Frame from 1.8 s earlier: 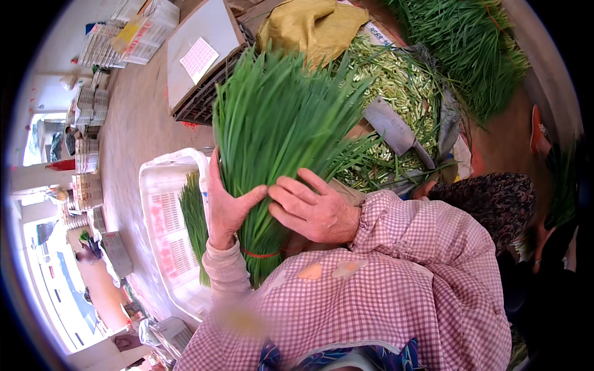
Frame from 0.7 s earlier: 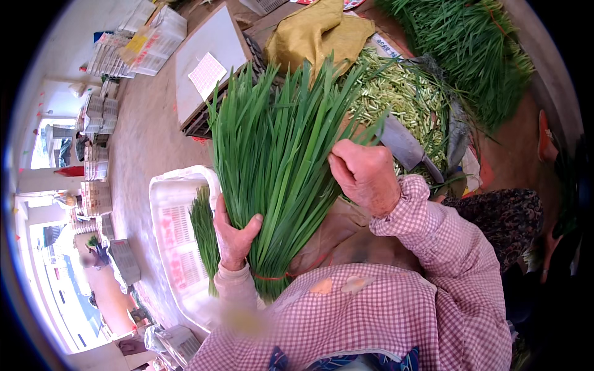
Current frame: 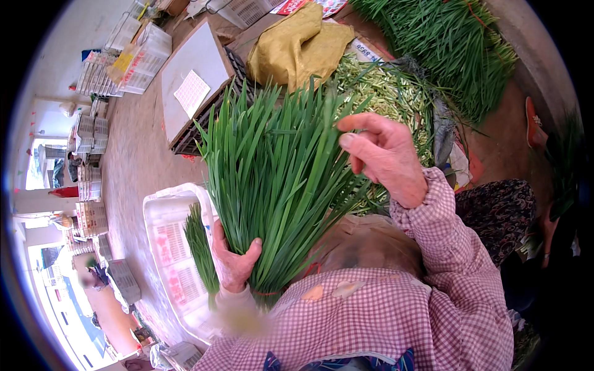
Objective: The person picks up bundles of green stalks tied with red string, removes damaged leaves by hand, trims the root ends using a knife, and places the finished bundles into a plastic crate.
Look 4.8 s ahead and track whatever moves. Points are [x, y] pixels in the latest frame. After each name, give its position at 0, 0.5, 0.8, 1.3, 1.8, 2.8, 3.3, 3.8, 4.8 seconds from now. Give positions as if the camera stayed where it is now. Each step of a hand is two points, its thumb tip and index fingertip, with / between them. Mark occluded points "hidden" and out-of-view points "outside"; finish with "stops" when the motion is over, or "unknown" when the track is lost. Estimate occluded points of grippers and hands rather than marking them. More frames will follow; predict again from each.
bundle of green chives tied with red string: [271, 190] [273, 190] [275, 194] [278, 195] [290, 195] [293, 197] [294, 198] [300, 194] [296, 199]
left hand: [255, 240]/[232, 217] [258, 242]/[232, 218] [256, 244]/[229, 221] [261, 246]/[227, 216] [259, 247]/[237, 216] [264, 253]/[229, 218] [266, 252]/[236, 218] [266, 253]/[236, 217] [270, 249]/[246, 212]
right hand: [345, 140]/[342, 133] [333, 152]/[342, 159] [351, 167]/[353, 160] [384, 191]/[385, 183] [393, 115]/[391, 102] [396, 125]/[390, 105] [381, 144]/[382, 137] [386, 105]/[378, 83] [352, 145]/[352, 141]

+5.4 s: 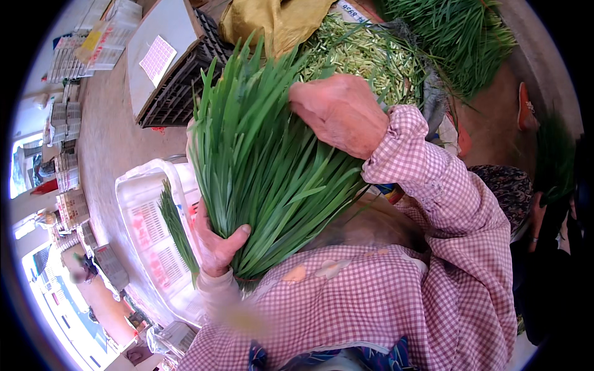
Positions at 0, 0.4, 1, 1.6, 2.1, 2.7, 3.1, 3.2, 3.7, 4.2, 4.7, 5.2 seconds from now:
bundle of green chives tied with red string: [265, 173] [267, 169] [261, 169] [282, 168] [301, 174] [309, 184] [312, 178] [308, 181] [320, 176] [323, 182] [321, 191] [319, 165]
left hand: [245, 227]/[220, 190] [243, 226]/[225, 187] [240, 225]/[227, 187] [255, 221]/[235, 186] [269, 221]/[249, 193] [276, 222]/[260, 192] [281, 221]/[264, 190] [280, 220]/[264, 189] [287, 222]/[271, 190] [286, 224]/[275, 192] [289, 226]/[276, 193] [274, 217]/[256, 183]
right hand: [301, 107]/[303, 99] [364, 46]/[358, 34] [263, 105]/[257, 95] [332, 26]/[328, 15] [269, 81]/[283, 73] [262, 97]/[276, 88] [289, 26]/[294, 24] [288, 72]/[292, 64] [358, 19]/[359, 20] [320, 97]/[326, 89] [308, 146]/[318, 136] [452, 89]/[451, 72]

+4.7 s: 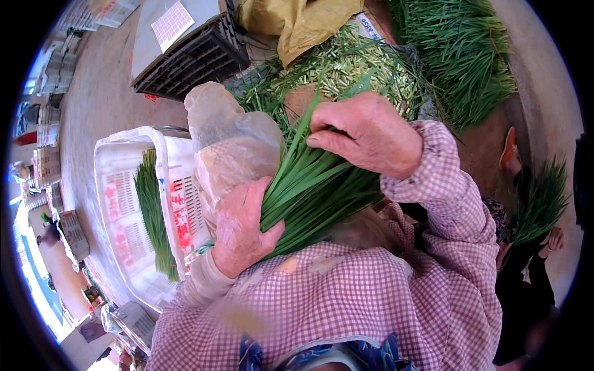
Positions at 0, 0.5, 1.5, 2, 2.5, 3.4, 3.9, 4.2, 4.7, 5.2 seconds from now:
bundle of green chives tied with red string: [314, 187] [313, 162] [297, 122] [322, 119] [313, 124] [280, 171] [279, 172] [267, 172] [262, 172] [269, 171]
left hand: [275, 217]/[270, 181] [261, 206]/[248, 168] [285, 130]/[276, 82] [304, 126]/[297, 80] [294, 129]/[288, 82] [256, 171]/[254, 138] [261, 163]/[254, 130] [249, 164]/[247, 133] [237, 157]/[237, 127] [252, 158]/[242, 128]
right hand: [317, 140]/[328, 134] [453, 118]/[456, 104] [471, 245]/[471, 246] outside [484, 314]/[492, 315] [425, 167]/[424, 159] [299, 228]/[292, 214] [294, 224]/[294, 204] [303, 232]/[304, 217] [292, 210]/[292, 183]

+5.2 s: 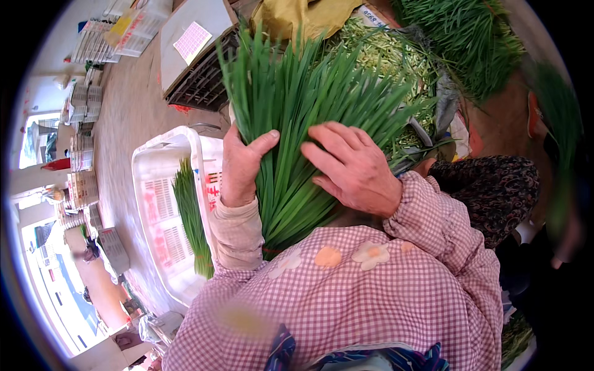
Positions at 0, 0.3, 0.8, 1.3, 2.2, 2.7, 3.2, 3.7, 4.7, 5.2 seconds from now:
bundle of green chives tied with red string: [292, 144] [303, 156] [265, 111] [345, 161] [323, 139] [319, 136] [318, 131] [322, 132] [311, 143] [319, 131]
left hand: [275, 133]/[265, 112] [286, 149]/[272, 115] [243, 140]/[226, 104] [292, 175]/[283, 90] [300, 133]/[274, 88] [290, 131]/[275, 99] [286, 129]/[272, 99] [292, 135]/[281, 103] [286, 145]/[278, 119] [290, 146]/[283, 114]
right hand: [318, 179]/[313, 149] [329, 199]/[343, 176] [324, 151]/[302, 103] [320, 136]/[305, 106] [410, 155]/[413, 163] [445, 131]/[440, 142] [385, 166]/[381, 164] [392, 163]/[393, 169] [359, 205]/[356, 186] [333, 198]/[318, 173]

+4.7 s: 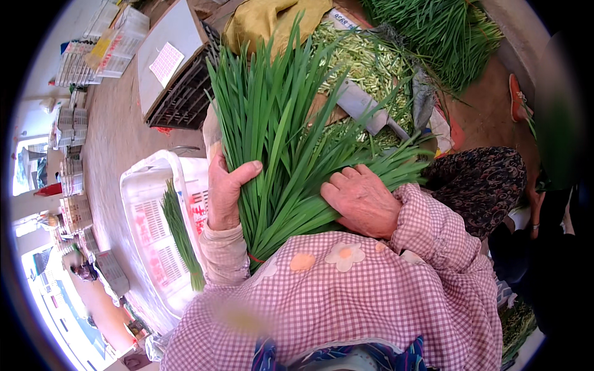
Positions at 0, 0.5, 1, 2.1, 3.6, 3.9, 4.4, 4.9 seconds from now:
bundle of green chives tied with red string: [283, 158] [287, 146] [293, 152] [301, 143] [313, 163] [287, 156] [261, 123] [254, 146]
left hand: [257, 162]/[249, 136] [261, 163]/[254, 131] [259, 167]/[247, 127] [272, 170]/[271, 145] [294, 174]/[283, 134] [260, 168]/[254, 136] [231, 130]/[226, 100] [255, 127]/[242, 81]
right hand: [337, 213]/[332, 195] [306, 211]/[288, 189] [423, 95]/[422, 79] [390, 127]/[389, 104] [348, 222]/[357, 194] [339, 206]/[331, 160] [328, 146]/[325, 112] [283, 156]/[273, 131]

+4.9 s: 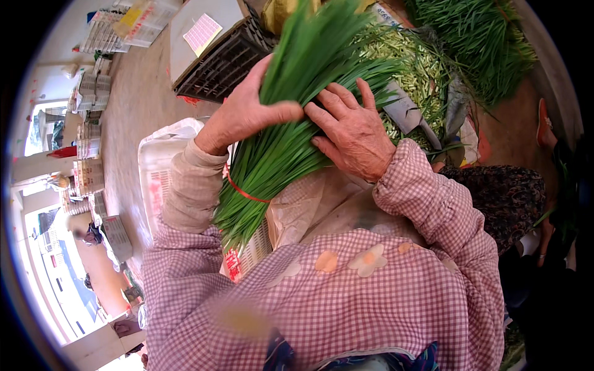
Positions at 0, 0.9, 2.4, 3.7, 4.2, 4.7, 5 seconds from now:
bundle of green chives tied with red string: [292, 125] [297, 99] [289, 116] [316, 124] [317, 135] [304, 123] [299, 125]
left hand: [297, 105]/[286, 57] [278, 121]/[272, 89] [274, 167]/[259, 125] [293, 178]/[284, 134] [292, 174]/[284, 132] [274, 163]/[267, 125] [269, 162]/[263, 125]
right hand: [320, 139]/[314, 112] [330, 158]/[321, 128] [392, 70]/[373, 40] [382, 11]/outside outside [359, 118]/[356, 103] [357, 92]/[354, 68]

